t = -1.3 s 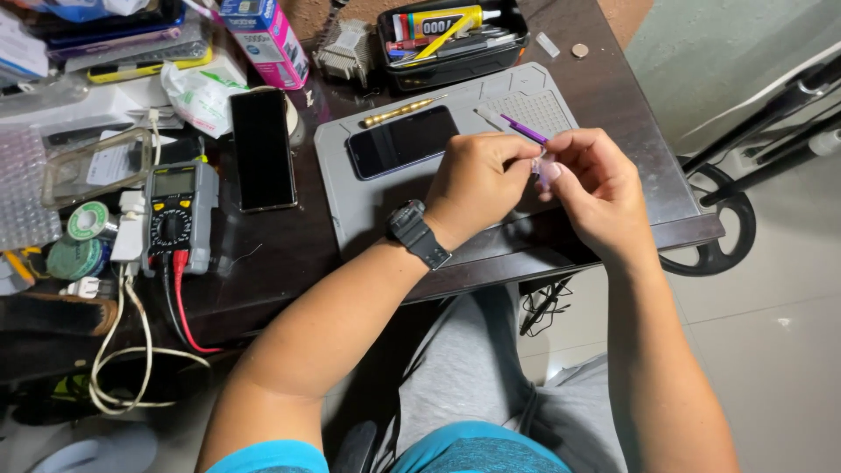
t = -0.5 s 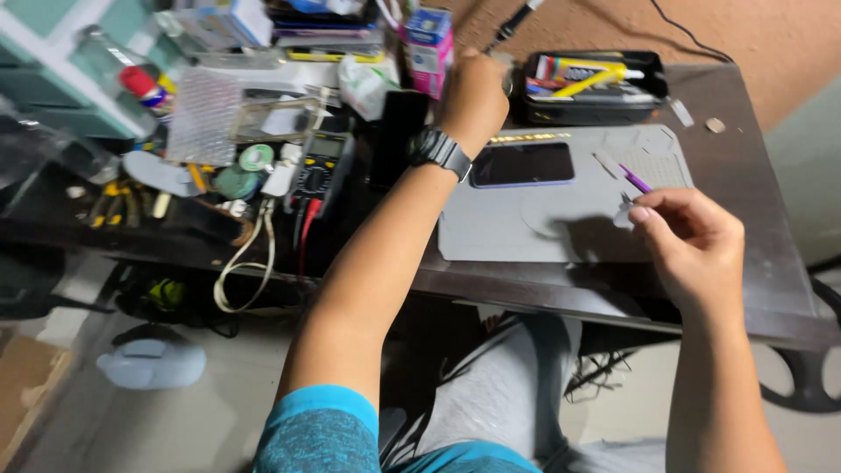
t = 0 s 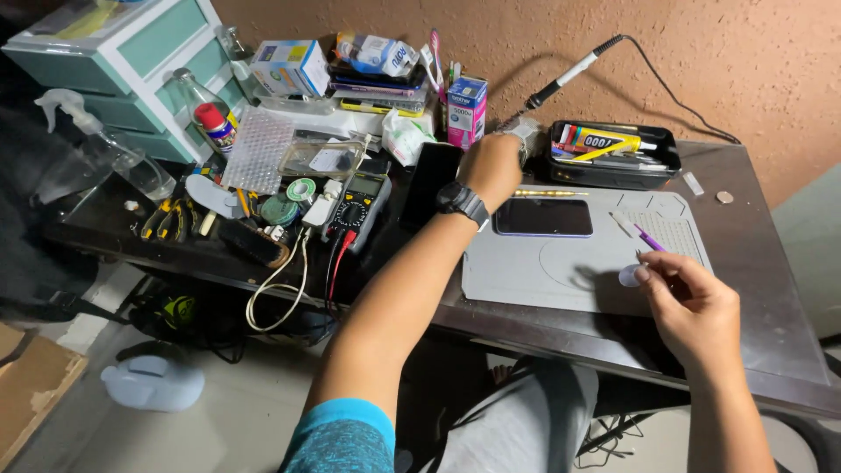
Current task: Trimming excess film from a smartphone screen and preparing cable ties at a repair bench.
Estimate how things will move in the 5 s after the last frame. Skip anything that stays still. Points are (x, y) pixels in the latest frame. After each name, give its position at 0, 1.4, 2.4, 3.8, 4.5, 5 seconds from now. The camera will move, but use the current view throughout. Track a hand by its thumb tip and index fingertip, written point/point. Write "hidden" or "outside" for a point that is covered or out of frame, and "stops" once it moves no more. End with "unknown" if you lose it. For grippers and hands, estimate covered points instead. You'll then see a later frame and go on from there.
small clear plastic suction cup: (631, 276) (660, 260) (667, 256) (686, 266) outside hidden
silver craft knife: hidden (661, 276) (655, 270) (686, 302) hidden hidden
left hand: (501, 160)/(511, 164) (659, 263)/(674, 245) (673, 246)/(672, 241) (694, 260)/(681, 249) outside unknown
right hand: (642, 273)/(644, 261) (680, 255)/(677, 251) (675, 259)/(680, 248) (730, 282)/(717, 297) outside unknown

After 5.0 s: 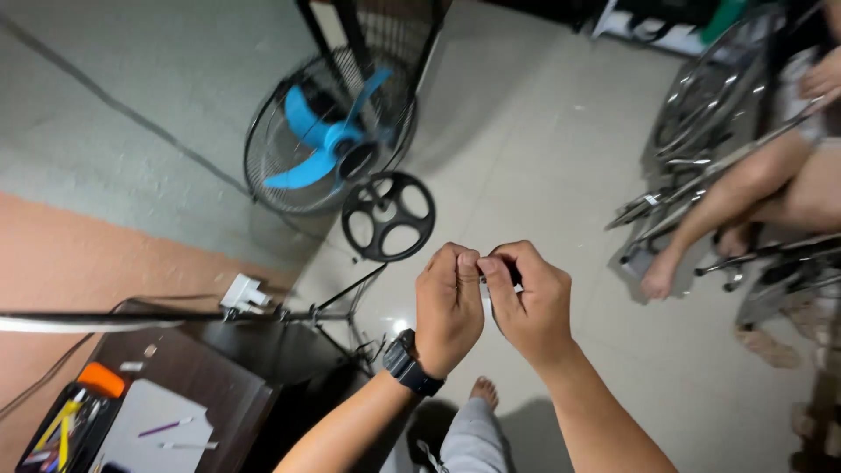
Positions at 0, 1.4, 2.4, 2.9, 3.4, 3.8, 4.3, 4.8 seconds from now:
left hand: (459, 248)/(476, 270) outside outside outside outside outside outside outside
right hand: (488, 254)/(489, 270) outside outside outside outside outside outside outside

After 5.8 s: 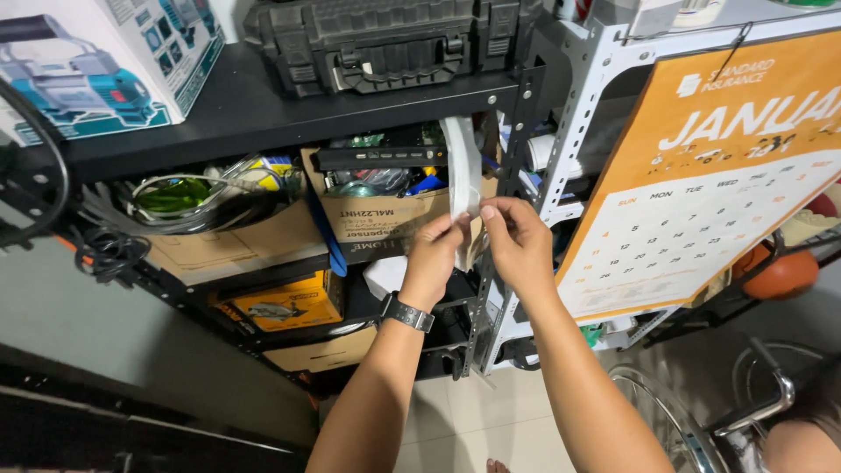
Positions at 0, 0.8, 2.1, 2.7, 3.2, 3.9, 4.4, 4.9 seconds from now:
clear bag of nylon cable ties: (464, 187) (445, 330) hidden hidden hidden hidden hidden hidden
left hand: (473, 219)/(480, 209) (465, 396)/(464, 384) unknown
right hand: (489, 209)/(486, 204) (474, 401)/(485, 398) outside unknown

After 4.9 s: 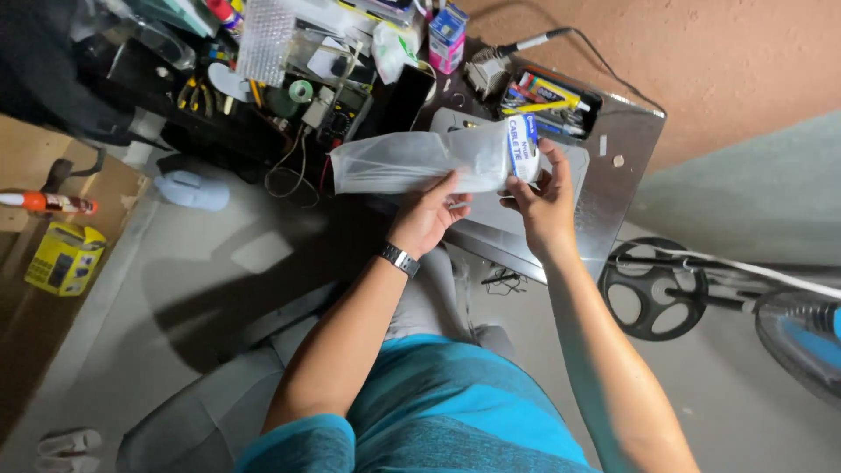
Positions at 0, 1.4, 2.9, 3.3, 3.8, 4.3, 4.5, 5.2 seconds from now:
clear bag of nylon cable ties: (436, 158) (469, 164) (464, 170) (472, 171) (463, 181) (440, 168) (430, 179) (445, 213)
left hand: (459, 171)/(459, 180) (489, 198)/(464, 207) (462, 209)/(472, 199) (459, 202)/(468, 186) (481, 206)/(487, 176) (474, 156)/(449, 144) (451, 162)/(455, 144) (460, 176)/(470, 179)
right hand: (512, 177)/(543, 143) (513, 215)/(548, 200) (509, 203)/(524, 202) (513, 201)/(527, 200) (507, 199)/(519, 185) (446, 187)/(451, 174) (445, 193)/(449, 196) (459, 209)/(464, 210)

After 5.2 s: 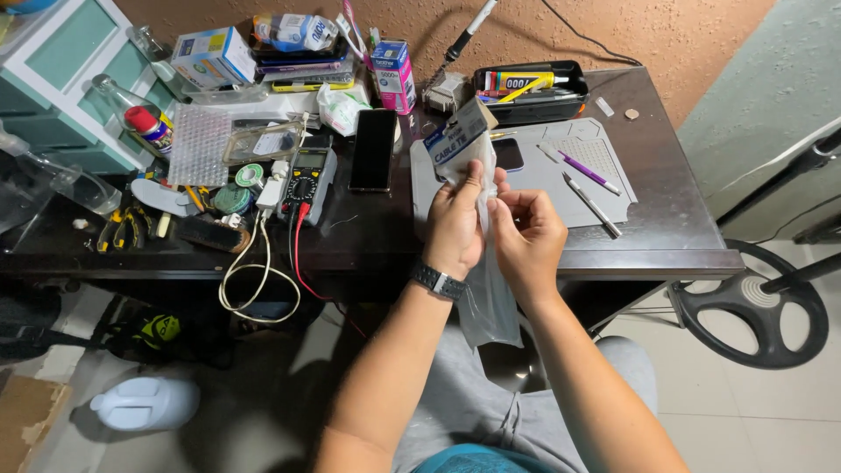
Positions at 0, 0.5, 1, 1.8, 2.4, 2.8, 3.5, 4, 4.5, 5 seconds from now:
clear bag of nylon cable ties: (478, 221) (483, 238) (484, 245) (487, 258) (480, 267) (447, 281) (342, 301) (201, 175) (168, 201) (168, 201)
single white cable tie: hidden hidden (522, 173) (572, 151) (561, 160) (628, 126) (509, 86) (442, 154) (430, 143) (599, 168)
left hand: (477, 159)/(490, 167) (505, 177)/(506, 178) (525, 183)/(519, 183) (538, 201)/(534, 202) (530, 213)/(527, 214) (485, 230)/(483, 233) (351, 249)/(357, 242) (183, 141)/(176, 156) (254, 109)/(223, 87) (490, 228)/(497, 231)
right hand: (496, 200)/(503, 199) (501, 201)/(511, 204) (534, 147)/(536, 149) (611, 119)/(596, 126) (565, 154)/(560, 155) (639, 118)/(634, 120) (545, 57)/(541, 66) (454, 104)/(461, 113) (430, 119)/(437, 125) (622, 144)/(623, 150)

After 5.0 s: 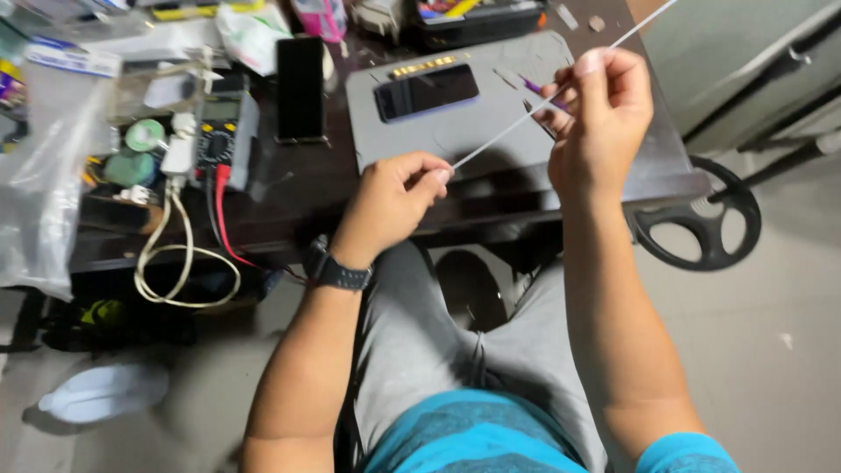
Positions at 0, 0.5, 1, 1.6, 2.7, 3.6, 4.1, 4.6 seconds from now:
small clear plastic suction cup: (411, 165) (413, 164) (388, 110) outside (382, 19) (409, 24) (396, 15) (390, 14)
single white cable tie: (562, 89) (502, 165) (455, 93) (433, 1) (431, 20) (426, 29) (456, 52) (449, 53)
left hand: (443, 173)/(451, 175) (399, 166)/(409, 153) (382, 104)/(382, 107) (377, 1)/outside (378, 10)/outside (409, 16)/(410, 16) (399, 16)/(401, 15) (393, 13)/(394, 15)
right hand: (588, 57)/(589, 64) (499, 165)/(505, 179) (453, 96)/(455, 102) (447, 7)/(448, 10) (448, 16)/(443, 20) (430, 31)/(427, 21) unknown

